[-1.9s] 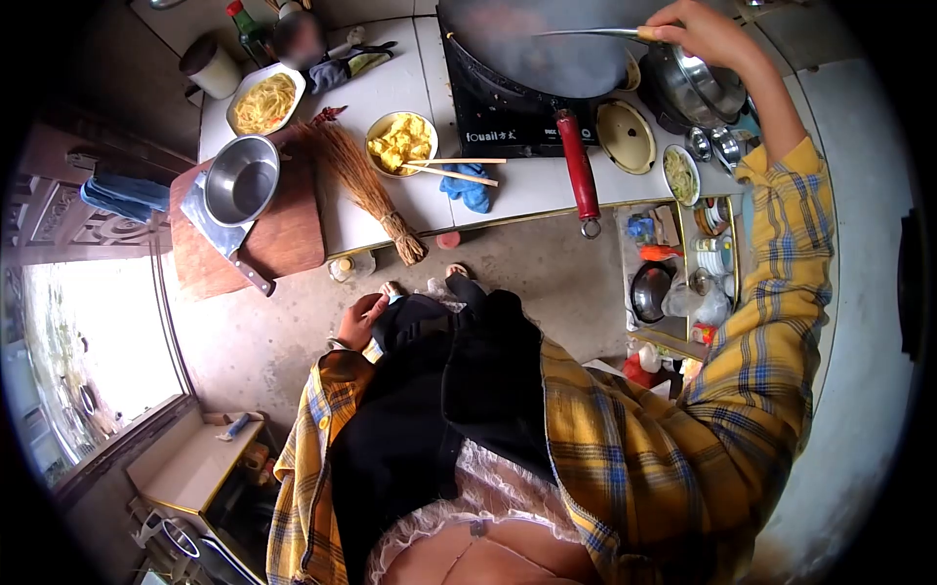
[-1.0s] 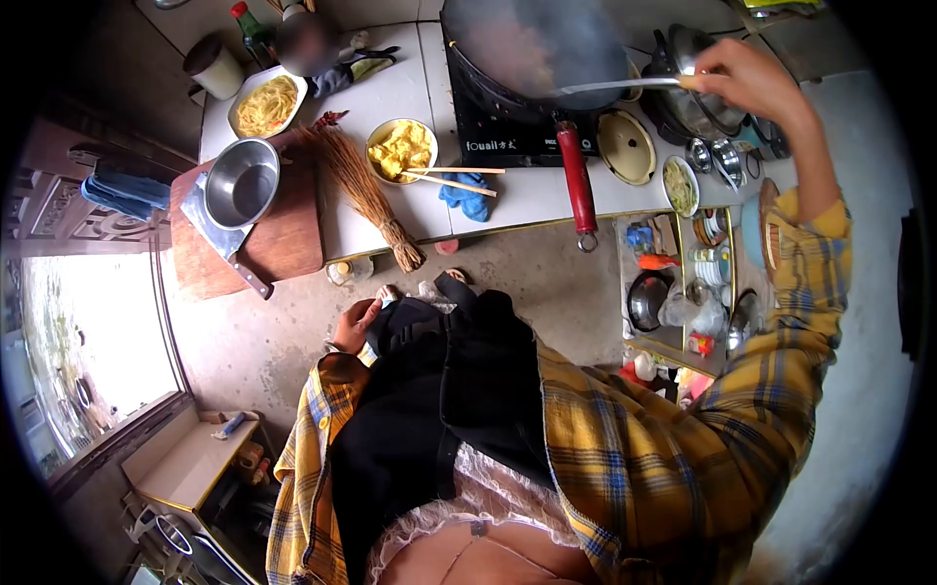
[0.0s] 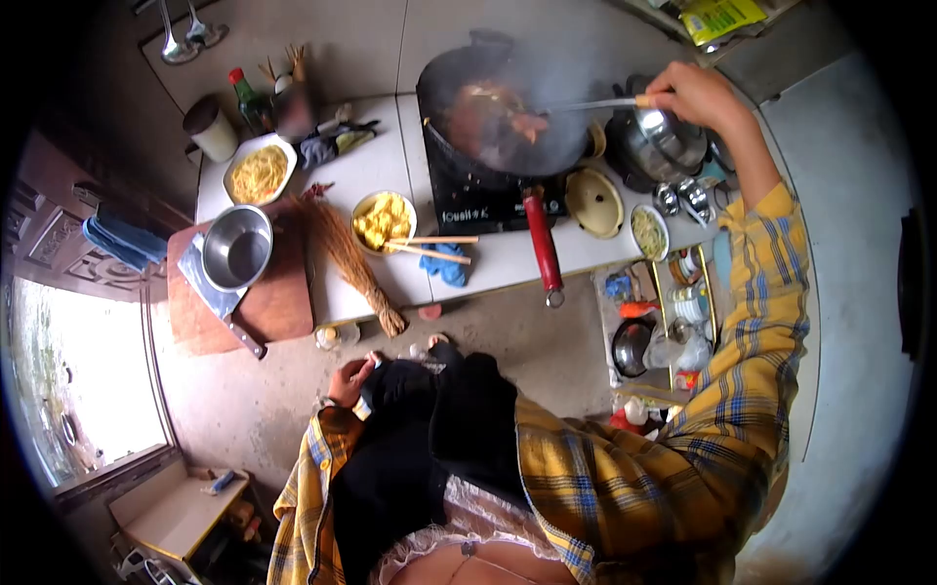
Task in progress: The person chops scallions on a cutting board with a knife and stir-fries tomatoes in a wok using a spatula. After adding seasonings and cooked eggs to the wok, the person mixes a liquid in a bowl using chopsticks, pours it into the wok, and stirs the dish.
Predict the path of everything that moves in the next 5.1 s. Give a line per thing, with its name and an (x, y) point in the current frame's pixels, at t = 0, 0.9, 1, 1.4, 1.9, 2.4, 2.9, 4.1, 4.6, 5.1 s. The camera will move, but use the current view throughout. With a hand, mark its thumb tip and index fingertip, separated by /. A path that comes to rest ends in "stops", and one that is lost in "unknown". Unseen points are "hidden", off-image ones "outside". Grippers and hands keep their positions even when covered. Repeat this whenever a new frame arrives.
metal spatula with wooden handle: (597, 104) (573, 107) (569, 103) (557, 143) (576, 109) (599, 111) (582, 117) (592, 169) stops
left hand: (370, 363)/(370, 364) (368, 364)/(367, 366) (368, 363)/(367, 365) (368, 362)/(368, 365) (367, 364)/(367, 366) (369, 362)/(369, 363) (367, 363)/(358, 359) (421, 126)/(417, 122) (430, 93)/(429, 93) (418, 115)/(420, 108)
right hand: (656, 105)/(656, 98) (638, 115)/(640, 108) (635, 108)/(637, 98) (622, 135)/(626, 126) (636, 100)/(639, 90) (670, 100)/(665, 87) (657, 106)/(658, 108) (668, 181)/(669, 170) (669, 188)/(671, 178) (670, 189)/(672, 179)

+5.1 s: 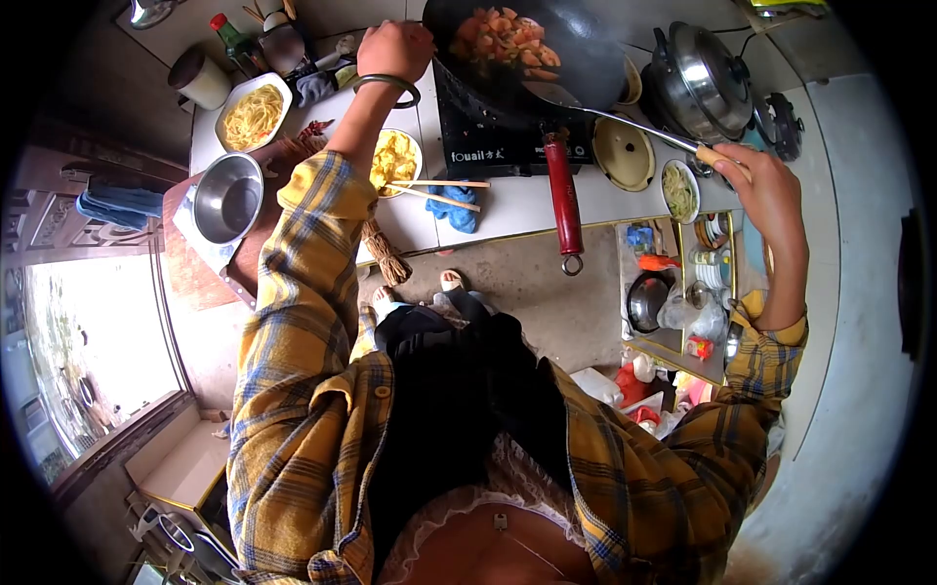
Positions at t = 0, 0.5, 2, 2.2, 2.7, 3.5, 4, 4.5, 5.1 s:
metal spatula with wooden handle: (634, 124) (633, 124) (609, 36) (648, 95) (592, 25) (653, 80) (619, 69) (596, 116) (597, 117)
left hand: (421, 44)/(424, 37) (429, 36)/(437, 27) (366, 305)/(364, 302) (370, 320)/(365, 314) (376, 319)/(373, 314) (418, 319)/(421, 320) (390, 306)/(384, 301) (376, 256)/(356, 249) (374, 198)/(379, 197)
right hand: (721, 161)/(723, 149) (718, 160)/(722, 148) (696, 56)/(691, 44) (730, 87)/(725, 75) (671, 42)/(669, 33) (742, 72)/(730, 51) (697, 78)/(697, 71) (659, 151)/(661, 142) (645, 263)/(654, 276)

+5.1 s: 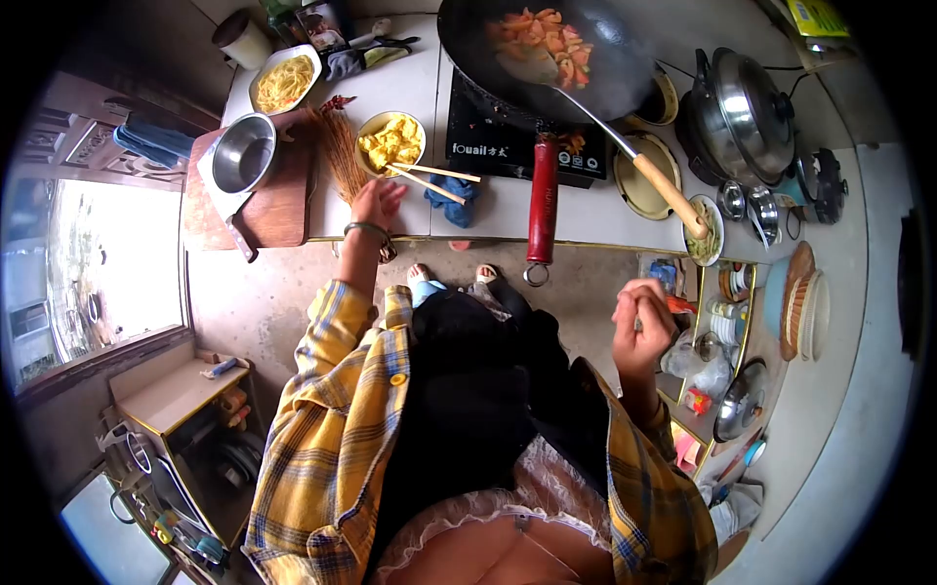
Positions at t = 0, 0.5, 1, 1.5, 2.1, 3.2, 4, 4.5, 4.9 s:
bowl of scrambled eggs: (391, 142) (382, 145) (270, 218) (264, 215) (263, 217) (339, 139) (381, 104) stops
pair of wooden chopsticks: (430, 177) (430, 175) (309, 251) (301, 247) (303, 247) (381, 184) (384, 150) stops
small blue cloth: (451, 197) (451, 197) (435, 185) (410, 75) (411, 220) (416, 149) stops
left hand: (376, 177)/(383, 176) (369, 174)/(374, 176) (261, 248)/(267, 242) (260, 246)/(263, 242) (262, 247)/(266, 245) (336, 174)/(341, 178) (336, 156)/(340, 152) (373, 389)/(383, 387) (314, 452)/(331, 457)
right hand: (621, 292)/(629, 310) (538, 296)/(546, 299) (422, 201)/(415, 188) (396, 77)/(403, 61) (409, 221)/(395, 214) (484, 295)/(480, 290) (559, 312)/(557, 306) (486, 327)/(484, 336) (398, 325)/(396, 315)

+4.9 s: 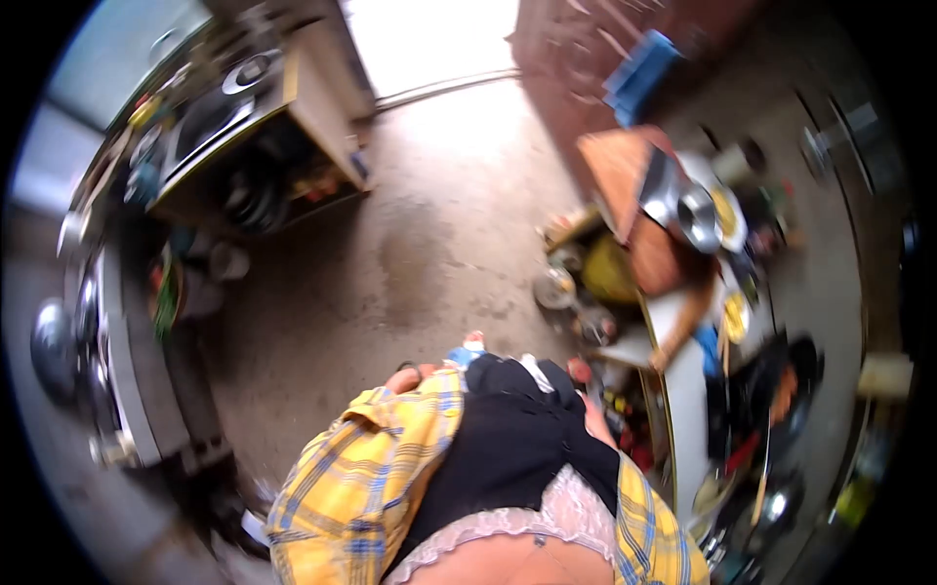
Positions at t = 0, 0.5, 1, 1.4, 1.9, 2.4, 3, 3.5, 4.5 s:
metal spatula with wooden handle: (766, 456) (766, 456) (766, 456) (766, 456) (769, 444) (802, 466) (798, 431) (809, 464) (803, 460)
left hand: (439, 366)/(426, 379) (448, 268)/(453, 263) (475, 317)/(465, 309) (771, 510)/(767, 505) (784, 553)/(781, 551) (679, 398)/(671, 395) (674, 390)/(668, 381) (671, 396)/(666, 385) (661, 401)/(653, 393)
right hand: (580, 389)/(580, 381) (551, 370)/(555, 366) (604, 440)/(611, 434) (732, 530)/(733, 525) (766, 492)/(777, 475) (821, 490)/(824, 483) (816, 465)/(819, 458) (829, 489)/(833, 481) (823, 489)/(827, 483)

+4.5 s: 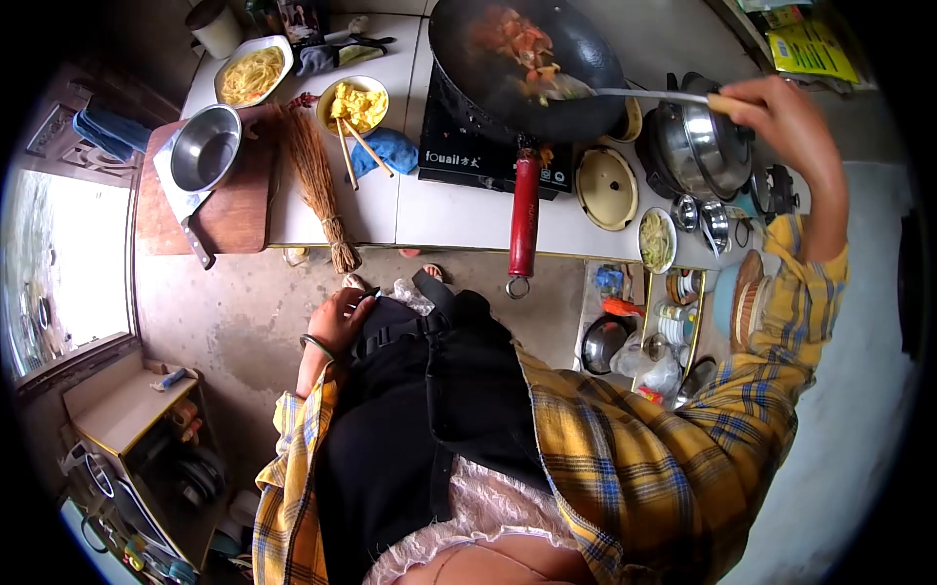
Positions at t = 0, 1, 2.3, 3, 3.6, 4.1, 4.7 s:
metal spatula with wooden handle: (647, 94) (611, 68) (589, 112) stops
blue and white seasoning bag: hidden hidden outside (671, 53) (674, 47) (661, 46) (662, 39)
left hand: (370, 301)/(362, 298) (373, 296)/(363, 292) (379, 300)/(368, 300) (381, 285)/(368, 283) (360, 298)/(350, 294) stops
right hand: (734, 108)/(730, 91) (683, 90)/(684, 85) outside (710, 45)/(705, 49) (712, 40)/(708, 46) (699, 34)/(696, 36) (698, 33)/(697, 37)

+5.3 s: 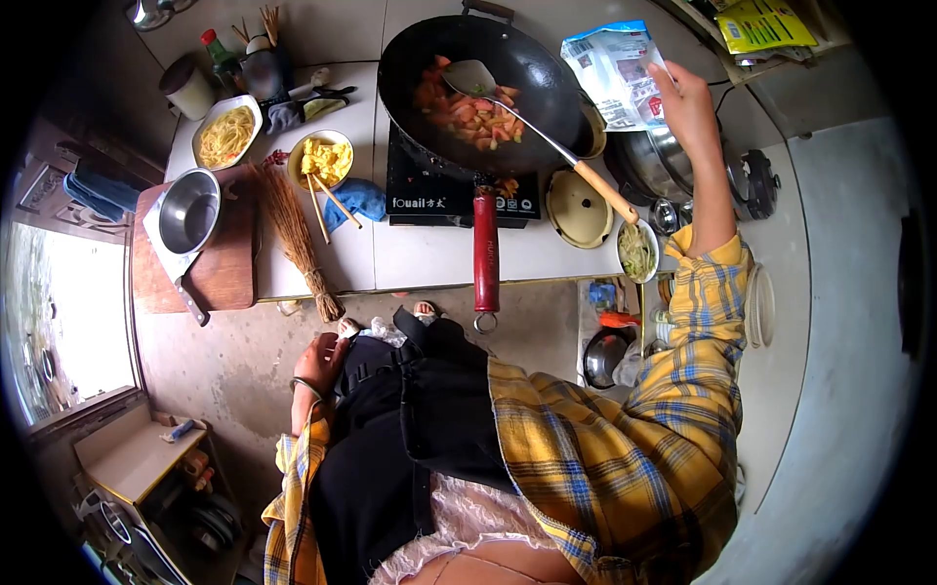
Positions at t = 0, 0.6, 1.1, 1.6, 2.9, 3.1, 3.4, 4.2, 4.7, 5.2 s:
blue and white seasoning bag: (615, 78) (620, 77) outside outside stops
green and white seasoning bag: outside outside outside outside (656, 83) (657, 79) (648, 87) (726, 44) outside outside
yellow seasoning packet: (763, 26) (763, 26) (763, 26) (763, 26) (763, 26) (763, 26) (763, 26) (763, 26) (776, 26) (797, 59)
left hand: (345, 342)/(335, 340) (345, 340)/(335, 338) (351, 340)/(341, 337) (368, 354)/(360, 357) (358, 337)/(344, 336) (359, 337)/(344, 337) (361, 337)/(346, 334) (363, 332)/(347, 329) (372, 354)/(358, 358) (380, 360)/(370, 361)
right hand: (651, 67)/(654, 70) (653, 70)/(649, 75) outside outside (701, 81)/(711, 100) (698, 77)/(706, 94) (694, 82)/(701, 99) (762, 66)/(751, 63) (750, 4)/(766, 9) (799, 86)/(790, 84)

